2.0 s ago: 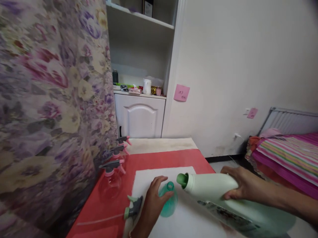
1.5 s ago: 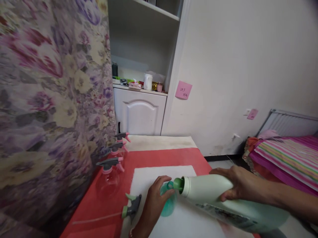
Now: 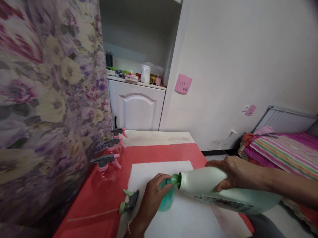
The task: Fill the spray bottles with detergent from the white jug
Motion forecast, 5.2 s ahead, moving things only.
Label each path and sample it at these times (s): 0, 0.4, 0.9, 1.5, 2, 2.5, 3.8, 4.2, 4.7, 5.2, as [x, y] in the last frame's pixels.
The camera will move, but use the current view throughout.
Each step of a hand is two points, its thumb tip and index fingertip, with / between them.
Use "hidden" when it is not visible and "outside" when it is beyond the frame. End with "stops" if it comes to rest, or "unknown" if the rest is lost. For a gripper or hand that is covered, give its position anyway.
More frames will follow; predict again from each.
white detergent jug: [228, 192] [228, 189] [228, 188] [228, 187] [227, 186] stops

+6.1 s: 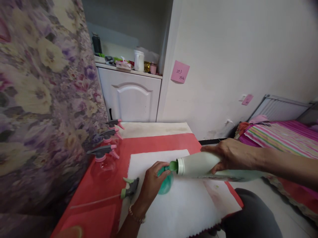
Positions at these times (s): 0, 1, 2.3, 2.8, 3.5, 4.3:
white detergent jug: [220, 169] [220, 168] [202, 164] [182, 156] stops
left hand: [169, 171]/[172, 167] [169, 171]/[172, 167] [167, 171]/[168, 165] [162, 179]/[162, 165] [121, 193]/[126, 190] [129, 192]/[134, 183]
right hand: [211, 173]/[205, 157] [211, 173]/[205, 158] [209, 155]/[210, 143] [187, 159]/[196, 148] [190, 201]/[188, 188] [161, 193]/[168, 168]

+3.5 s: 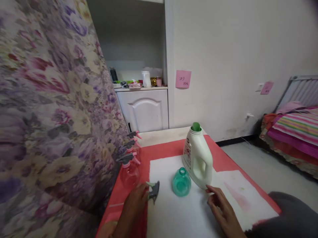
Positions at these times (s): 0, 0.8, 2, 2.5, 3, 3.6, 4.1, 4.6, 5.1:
green spray bottle: [181, 182] [182, 182] [188, 201] [188, 201] [190, 203] stops
grey and green spray head: [153, 190] [155, 184] [150, 163] [170, 164] [190, 173] [189, 176] [192, 177] [192, 179] [190, 179]
left hand: [146, 193]/[150, 191] [152, 192]/[155, 184] [153, 173]/[152, 168] [174, 173]/[170, 168] [192, 183]/[187, 173] [191, 189]/[189, 180] [192, 189]/[191, 180] [191, 189]/[191, 181] [191, 190]/[189, 183]
right hand: [211, 201]/[207, 188] [182, 194]/[184, 169] [188, 218]/[192, 186] stops

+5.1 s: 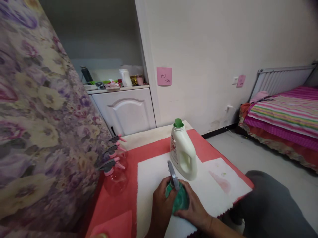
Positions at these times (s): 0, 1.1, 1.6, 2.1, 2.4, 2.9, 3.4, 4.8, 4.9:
left hand: [176, 187]/[175, 180] [157, 185]/[163, 176] [172, 186]/[180, 174] [172, 184]/[179, 174] [169, 185]/[176, 174] [170, 186]/[180, 174] [169, 185]/[177, 173] [174, 175]/[176, 169] [174, 177]/[175, 170]
right hand: [176, 214]/[177, 181] [175, 189]/[174, 185] [176, 187]/[175, 183] [176, 188]/[173, 183] [177, 188]/[174, 186] [177, 188]/[175, 182] [176, 189]/[175, 183] stops

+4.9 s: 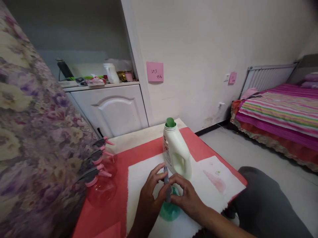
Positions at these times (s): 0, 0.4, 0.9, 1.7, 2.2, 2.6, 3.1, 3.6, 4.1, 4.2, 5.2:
green spray bottle: [170, 207] [169, 208] [169, 209] [170, 208] [170, 208] [170, 208] [170, 207] [170, 207] [170, 207] [170, 207] [172, 200]
grey and green spray head: [167, 183] [167, 185] [167, 185] [167, 185] [167, 184] [167, 184] [167, 184] [167, 183] [167, 183] [167, 183] [171, 178]
left hand: [166, 185]/[168, 176] [165, 184]/[167, 176] [166, 185]/[167, 178] [166, 185]/[168, 178] [166, 185]/[168, 177] [166, 185]/[168, 178] [166, 185]/[168, 178] [167, 185]/[168, 178] [166, 185]/[168, 177] [166, 185]/[168, 177] [156, 198]/[161, 196]
right hand: [168, 197]/[170, 193] [168, 200]/[165, 190] [167, 196]/[172, 190] [169, 198]/[171, 192] [168, 196]/[170, 188] [170, 199]/[169, 188] [169, 199]/[167, 189] [169, 197]/[170, 193] [168, 196]/[169, 190] [169, 197]/[168, 187] [174, 215]/[174, 184]

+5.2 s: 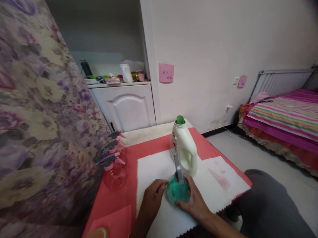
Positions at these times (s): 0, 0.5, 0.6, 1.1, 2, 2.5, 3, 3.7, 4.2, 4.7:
green spray bottle: [178, 190] [183, 190] [183, 189] [180, 192] [179, 191] [179, 191] [178, 190] [200, 178] [214, 170] [210, 182]
grey and green spray head: [178, 170] [182, 170] [183, 169] [178, 172] [178, 171] [178, 171] [176, 171] [205, 155] [222, 144] [212, 163]
left hand: [164, 185]/[169, 184] [162, 192]/[160, 179] [162, 192]/[158, 179] [158, 192]/[153, 180] [161, 192]/[157, 180] [159, 192]/[154, 179] [157, 193]/[154, 182] [152, 192]/[151, 181] unknown
right hand: [180, 203]/[181, 175] [183, 201]/[185, 173] [182, 201]/[185, 173] [183, 208]/[177, 177] [193, 218]/[188, 190] [194, 213]/[192, 185] [181, 203]/[182, 175] unknown

